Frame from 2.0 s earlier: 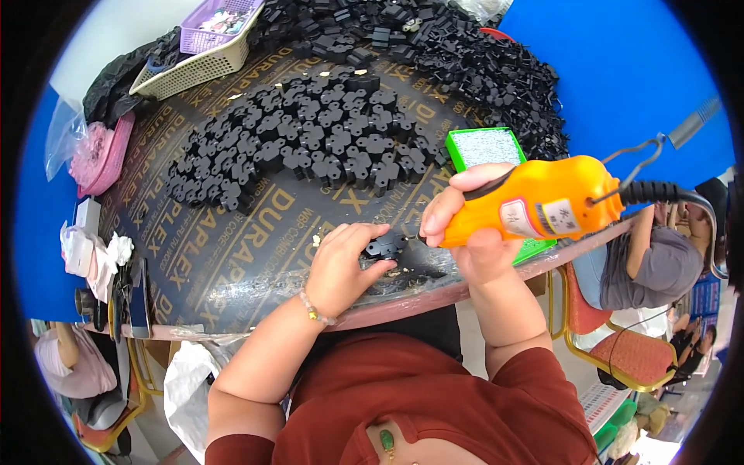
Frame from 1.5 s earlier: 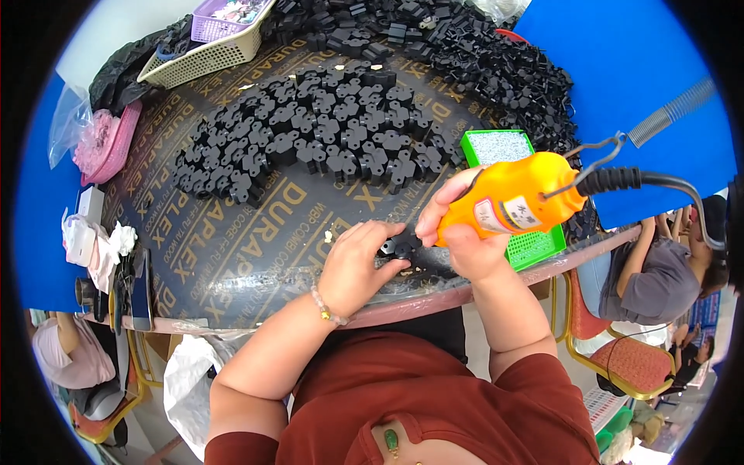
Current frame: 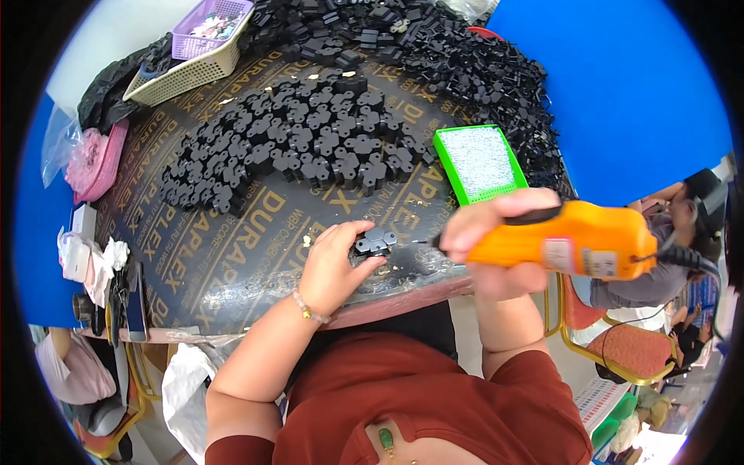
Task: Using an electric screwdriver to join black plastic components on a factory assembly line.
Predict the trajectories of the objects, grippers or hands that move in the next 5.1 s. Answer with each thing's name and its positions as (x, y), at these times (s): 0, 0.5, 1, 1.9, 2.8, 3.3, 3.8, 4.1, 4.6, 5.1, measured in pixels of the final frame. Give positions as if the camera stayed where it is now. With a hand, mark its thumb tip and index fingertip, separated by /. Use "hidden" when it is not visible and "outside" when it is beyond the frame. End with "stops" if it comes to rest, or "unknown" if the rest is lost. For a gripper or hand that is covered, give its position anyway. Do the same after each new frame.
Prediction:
orange electric screwdriver: (552, 241) (455, 197) (420, 187) (598, 213) (509, 212) (462, 196) (478, 186) (580, 169) (604, 204) (471, 195)
black plastic component: (374, 243) (364, 247) (366, 252) (393, 261) stops
left hand: (378, 261)/(368, 227) (380, 262)/(371, 230) (382, 260)/(370, 231) (350, 255)/(355, 228) (367, 261)/(361, 228) stops
right hand: (556, 285)/(504, 200) (406, 246)/(381, 184) (355, 233)/(363, 188) (580, 207)/(579, 191) (470, 255)/(441, 184) (405, 236)/(397, 186) (431, 221)/(411, 171) (554, 164)/(554, 156) (584, 195)/(583, 179) (422, 248)/(388, 176)

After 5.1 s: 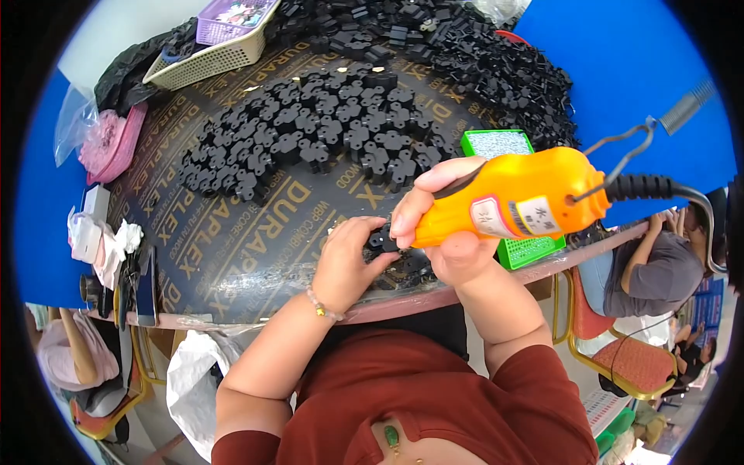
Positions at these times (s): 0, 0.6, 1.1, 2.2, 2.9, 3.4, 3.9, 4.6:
orange electric screwdriver: (511, 200) (450, 197) (422, 193) (615, 222) (629, 250) (508, 203) (489, 211) (490, 186)
black plastic component: (385, 239) (372, 251) hidden (419, 230) stops
black plastic component: hidden hidden hidden (333, 225) (378, 241) (381, 242) stops
left hand: (391, 256)/(382, 224) (394, 255)/(384, 228) (391, 252)/(385, 215) (326, 238)/(334, 213) (377, 259)/(373, 229) (381, 258)/(377, 227) unknown
right hand: (466, 248)/(429, 175) (385, 248)/(381, 193) (346, 250)/(356, 211) (601, 213)/(597, 197) (626, 266)/(610, 205) (456, 241)/(437, 176) (430, 244)/(425, 186) (450, 225)/(424, 173)

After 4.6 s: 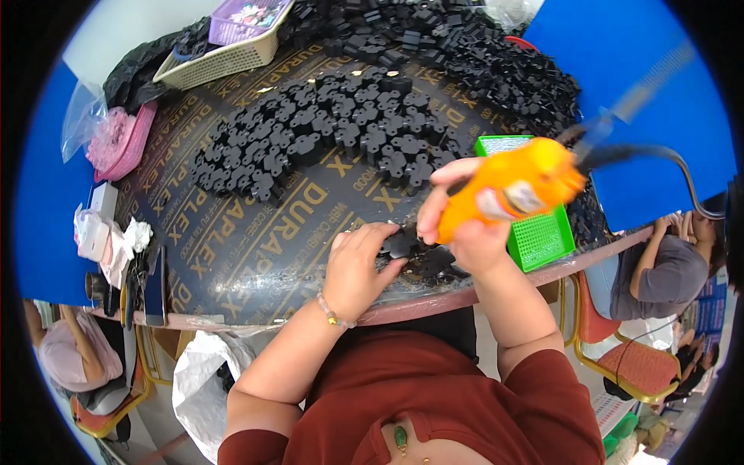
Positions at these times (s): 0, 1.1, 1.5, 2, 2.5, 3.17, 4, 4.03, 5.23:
orange electric screwdriver: (509, 189) (611, 254) (497, 201) (446, 198) (489, 208) (629, 236) (574, 238) (558, 231) (493, 169)
black plastic component: (400, 244) (398, 244) (384, 252) (381, 260) (391, 253) (406, 247) stops
black plastic component: hidden hidden hidden hidden hidden (344, 231) (368, 248) stops
left hand: (397, 262)/(395, 231) (400, 266)/(386, 223) (400, 263)/(390, 230) (400, 261)/(391, 236) (400, 261)/(391, 228) (341, 246)/(339, 220) (371, 265)/(363, 232) (372, 264)/(363, 231) (377, 264)/(370, 233)
right hand: (473, 227)/(444, 176) (600, 282)/(570, 211) (440, 255)/(413, 185) (379, 258)/(383, 208) (427, 252)/(413, 182) (617, 232)/(612, 210) (561, 276)/(523, 196) (532, 269)/(492, 193) (459, 208)/(430, 147)

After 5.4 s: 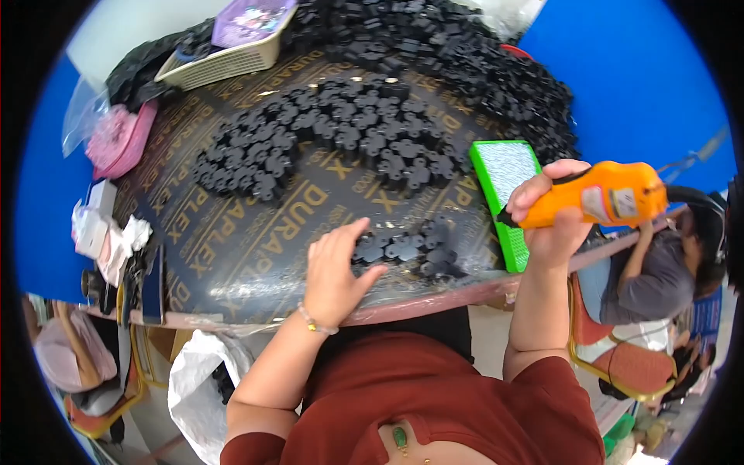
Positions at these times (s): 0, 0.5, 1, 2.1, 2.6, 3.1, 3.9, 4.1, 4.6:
orange electric screwdriver: (593, 198) (608, 219) (630, 245) (409, 202) (545, 207) (613, 233) (619, 236) (609, 253) (497, 202)
black plastic component: (370, 248) (370, 247) (370, 247) hidden (388, 230) stops
black plastic component: hidden hidden hidden hidden hidden (320, 269) (371, 256) (373, 256) (378, 256)
left hand: (378, 269)/(366, 226) (374, 269)/(361, 224) (375, 266)/(364, 234) (380, 266)/(367, 241) (316, 231)/(311, 186) (321, 284)/(313, 253) (375, 276)/(366, 244) stops
right hand: (572, 213)/(550, 163) (589, 208)/(591, 201) (624, 249)/(609, 206) (343, 251)/(353, 209) (521, 231)/(496, 177) (597, 222)/(596, 206) (604, 227)/(604, 212) (603, 266)/(580, 213) (444, 236)/(428, 189)

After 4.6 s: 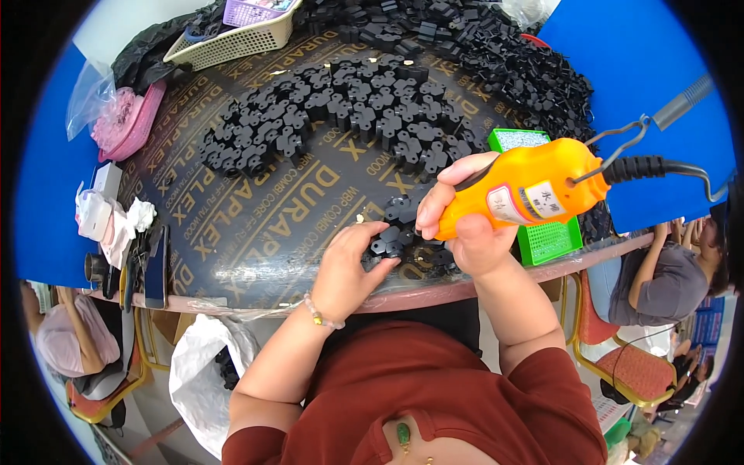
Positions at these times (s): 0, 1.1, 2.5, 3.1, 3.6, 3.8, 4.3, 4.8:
orange electric screwdriver: (523, 189) (632, 204) (496, 195) (435, 202) (612, 230) (637, 234) (631, 221) (631, 223)
black plastic component: (391, 242) (384, 240) (380, 247) (371, 261) (385, 241) stops
right hand: (468, 223)/(449, 172) (610, 191)/(613, 187) (442, 247)/(414, 179) (352, 255)/(369, 206) (617, 257)/(586, 184) (625, 228)/(618, 200) (615, 208)/(616, 201) (620, 211)/(620, 203)

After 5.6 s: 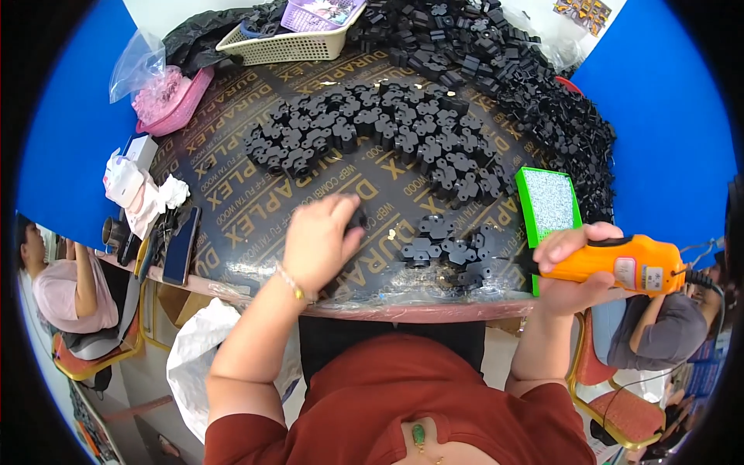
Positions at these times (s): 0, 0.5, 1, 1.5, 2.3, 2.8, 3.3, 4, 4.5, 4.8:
orange electric screwdriver: (611, 264) (481, 193) (464, 188) (431, 175) (646, 271) (639, 261) (625, 288) (514, 231) (520, 219) (511, 248)
black plastic component: (355, 219) (377, 258) (376, 260) (375, 262) (370, 267) (392, 262) (395, 269) (399, 268) (400, 268) (393, 271)
left hand: (356, 233)/(355, 203) (382, 275)/(370, 243) unknown
right hand: (613, 288)/(593, 227) (424, 235)/(414, 175) (410, 224)/(401, 181) (365, 212)/(376, 181) (633, 258)/(634, 247) (624, 249)/(626, 240) (619, 312)/(607, 251) (464, 262)/(453, 209) (468, 252)/(456, 208) (456, 295)/(437, 224)

